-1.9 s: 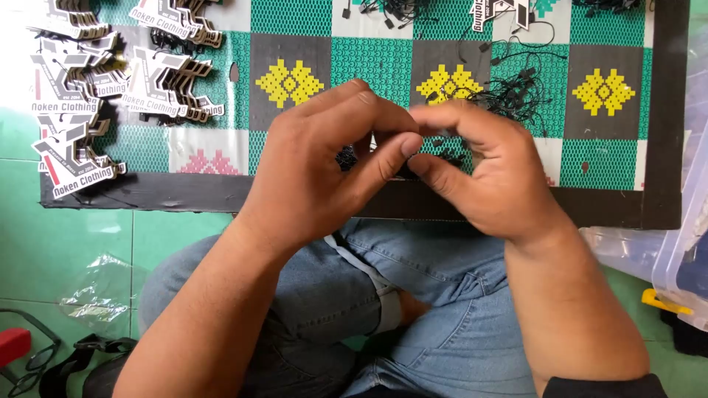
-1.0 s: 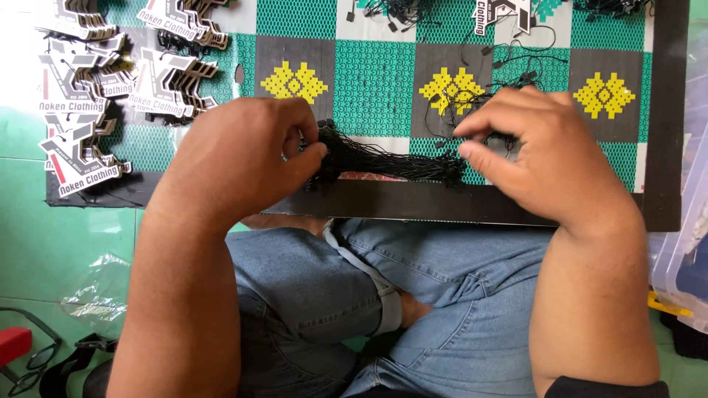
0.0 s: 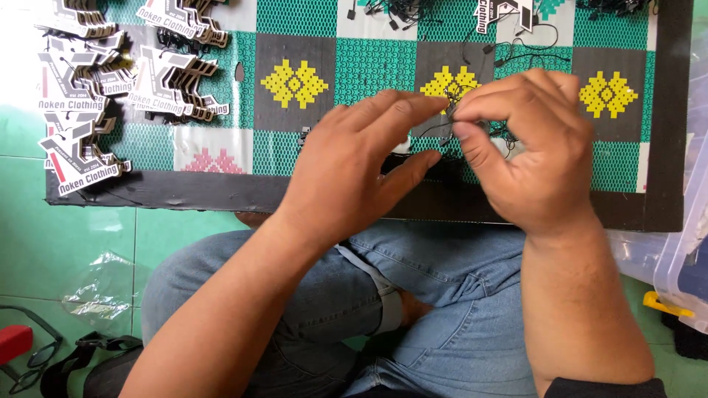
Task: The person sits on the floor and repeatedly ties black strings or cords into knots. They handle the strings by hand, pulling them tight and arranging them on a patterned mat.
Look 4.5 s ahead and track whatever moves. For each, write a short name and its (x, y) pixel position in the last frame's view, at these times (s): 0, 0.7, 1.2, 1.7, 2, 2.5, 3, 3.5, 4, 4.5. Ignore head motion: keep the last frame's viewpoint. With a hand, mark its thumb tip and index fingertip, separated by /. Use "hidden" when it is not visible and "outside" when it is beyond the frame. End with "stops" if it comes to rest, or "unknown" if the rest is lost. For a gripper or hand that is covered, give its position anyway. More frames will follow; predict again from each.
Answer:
black tag string: (436, 126) (407, 135) hidden hidden hidden hidden hidden hidden hidden hidden
black tag string: hidden hidden hidden (464, 107) (467, 107) (428, 137) (428, 138) (406, 112) (393, 152) hidden
left hand: (435, 154)/(443, 104) (338, 125)/(334, 128) (332, 142)/(326, 125) (354, 144)/(350, 127) (412, 150)/(400, 116) (421, 139)/(417, 134) (419, 139)/(409, 142) (330, 124)/(330, 126) (316, 135)/(308, 147) (402, 128)/(398, 123)
right hand: (451, 112)/(462, 117) (477, 139)/(479, 141) (464, 141)/(453, 125) (468, 104)/(476, 104) (476, 92)/(481, 94) (426, 134)/(433, 129) (426, 138)/(434, 132) (476, 105)/(474, 104) (465, 153)/(465, 159) (460, 125)/(468, 135)

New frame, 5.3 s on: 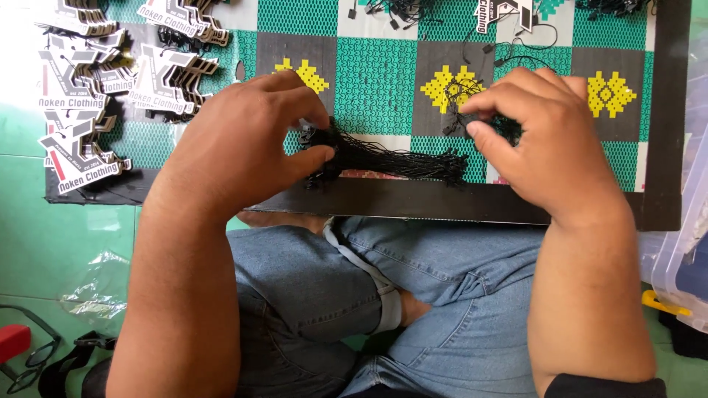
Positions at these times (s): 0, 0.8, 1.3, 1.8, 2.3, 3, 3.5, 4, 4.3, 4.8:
black tag string: hidden (451, 118) (423, 134) (417, 138) (406, 120) (394, 155) hidden hidden hidden hidden
left hand: (327, 151)/(318, 126) (371, 145)/(368, 122) (420, 145)/(410, 129) (410, 146)/(401, 142) (346, 114)/(346, 112) (315, 140)/(312, 146) (309, 141)/(303, 143) (323, 130)/(315, 138) (337, 137)/(331, 139) (388, 131)/(382, 108)
right hand: (473, 126)/(467, 116) (457, 115)/(458, 118) (427, 133)/(431, 135) (421, 141)/(425, 134) (461, 130)/(458, 129) (464, 159)/(473, 168) (472, 145)/(479, 145) (481, 132)/(488, 107) (493, 103)/(498, 108) (449, 110)/(447, 102)

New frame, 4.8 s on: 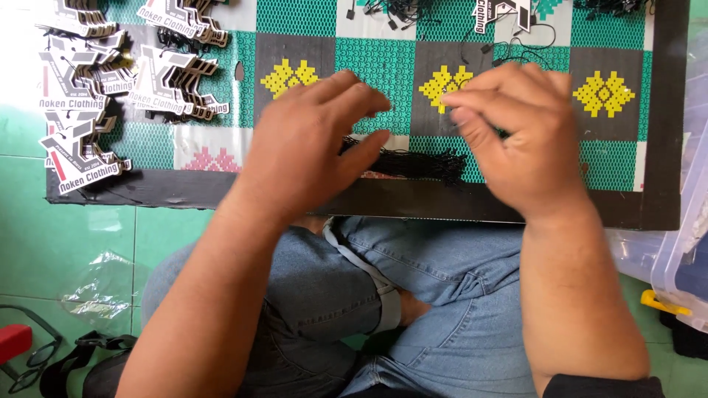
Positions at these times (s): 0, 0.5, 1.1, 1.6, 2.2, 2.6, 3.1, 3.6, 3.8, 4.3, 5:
black tag string: hidden hidden (485, 95) (431, 133) (424, 143) (436, 121) (416, 110) (394, 129) (388, 151) (383, 151) hidden
left hand: (387, 131)/(381, 109) (414, 136)/(419, 102) (409, 131)/(410, 104) (423, 141)/(423, 105) (425, 145)/(420, 143) (411, 132)/(407, 132) (349, 111)/(351, 108) (322, 117)/(324, 116) (317, 142)/(317, 146) (305, 134)/(308, 139) (430, 144)/(443, 131)
right hand: (448, 110)/(446, 102) (444, 122)/(442, 96) (494, 88)/(494, 88) (435, 129)/(432, 125) (438, 135)/(430, 134) (488, 110)/(474, 111) (490, 111)/(481, 122) (467, 144)/(463, 149) (460, 161)/(454, 162) (456, 170)/(448, 165) (413, 150)/(432, 154)

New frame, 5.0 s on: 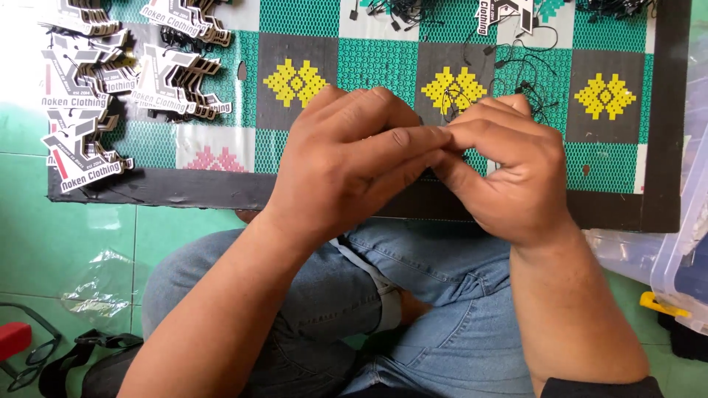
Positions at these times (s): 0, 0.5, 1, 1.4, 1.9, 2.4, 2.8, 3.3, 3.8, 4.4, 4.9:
black tag string: (445, 142) (453, 144) (423, 139) hidden hidden hidden hidden hidden hidden hidden hidden
black tag string: hidden hidden hidden hidden (450, 124) (471, 111) (459, 123) (418, 120) hidden hidden hidden
black tag string: hidden hidden hidden hidden hidden hidden hidden hidden hidden (512, 97) (534, 94)
left hand: (434, 145)/(446, 132) (436, 161)/(442, 146) (356, 138)/(346, 139) (336, 148)/(327, 130) (347, 139)/(340, 126) (444, 154)/(447, 99) (437, 127)/(446, 116) (351, 120)/(351, 117) (329, 132)/(329, 121) (340, 128)/(337, 117) (432, 145)/(431, 89)
right hand: (416, 151)/(435, 155) (481, 145)/(476, 133) (491, 132)/(505, 146) (474, 147)/(469, 136) (454, 130)/(457, 131) (510, 95)/(517, 92) (507, 118)/(518, 107) (489, 111)/(491, 109) (511, 134)/(506, 126) (530, 90)/(531, 90) (589, 72)/(595, 65)

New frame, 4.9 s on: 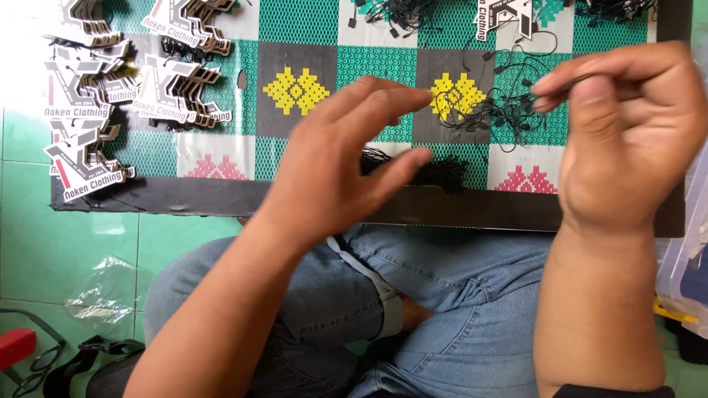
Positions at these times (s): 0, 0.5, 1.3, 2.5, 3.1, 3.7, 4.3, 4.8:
black tag string: (533, 99) (492, 133) (404, 141) (387, 159) hidden hidden hidden hidden
black tag string: hidden hidden hidden hidden hidden hidden (482, 101) (458, 107)
left hand: (431, 152)/(428, 97) (457, 150)/(459, 141) (324, 148)/(327, 145) (321, 156)/(325, 156) (350, 182)/(361, 149) (357, 179)/(364, 137) (369, 164)/(372, 138) (430, 150)/(427, 96)
right hand: (588, 78)/(594, 70) (541, 103)/(545, 94) (473, 118)/(479, 111) (446, 170)/(442, 171) (428, 197)/(418, 142) (474, 122)/(482, 108) (492, 86)/(495, 92) (489, 95)/(484, 93)

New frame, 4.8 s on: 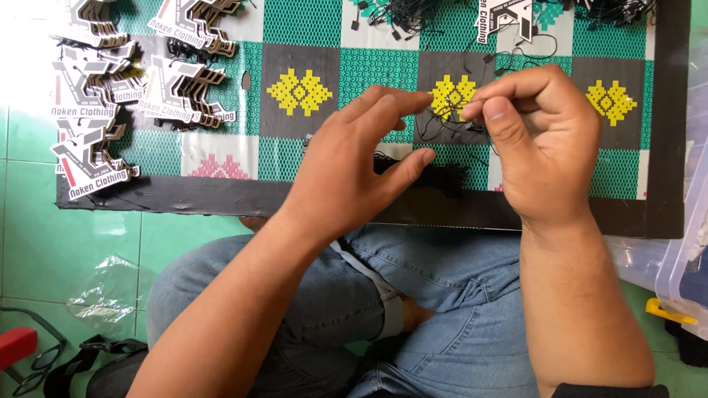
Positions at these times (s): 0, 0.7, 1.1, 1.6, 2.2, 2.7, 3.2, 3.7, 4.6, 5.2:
black tag string: (460, 108) (433, 98) (477, 137) (442, 149) (438, 149) (394, 160) hidden hidden hidden hidden
black tag string: hidden hidden hidden hidden hidden hidden hidden (456, 115) (523, 128) (528, 100)
left hand: (432, 151)/(429, 98) (378, 104)/(379, 103) (460, 174)/(451, 132) (440, 134)/(419, 155) (436, 155)/(431, 145) (318, 151)/(323, 151) (320, 160)/(316, 141) (348, 161)/(340, 148) (453, 168)/(452, 134) (345, 91)/(352, 85)
right hand: (491, 97)/(485, 95) (495, 88)/(497, 87) (488, 134)/(505, 103) (447, 146)/(423, 108) (422, 161)/(436, 179) (457, 158)/(463, 169) (469, 143)/(468, 139) (466, 114)/(470, 116) (489, 148)/(483, 140) (511, 115)/(505, 111)

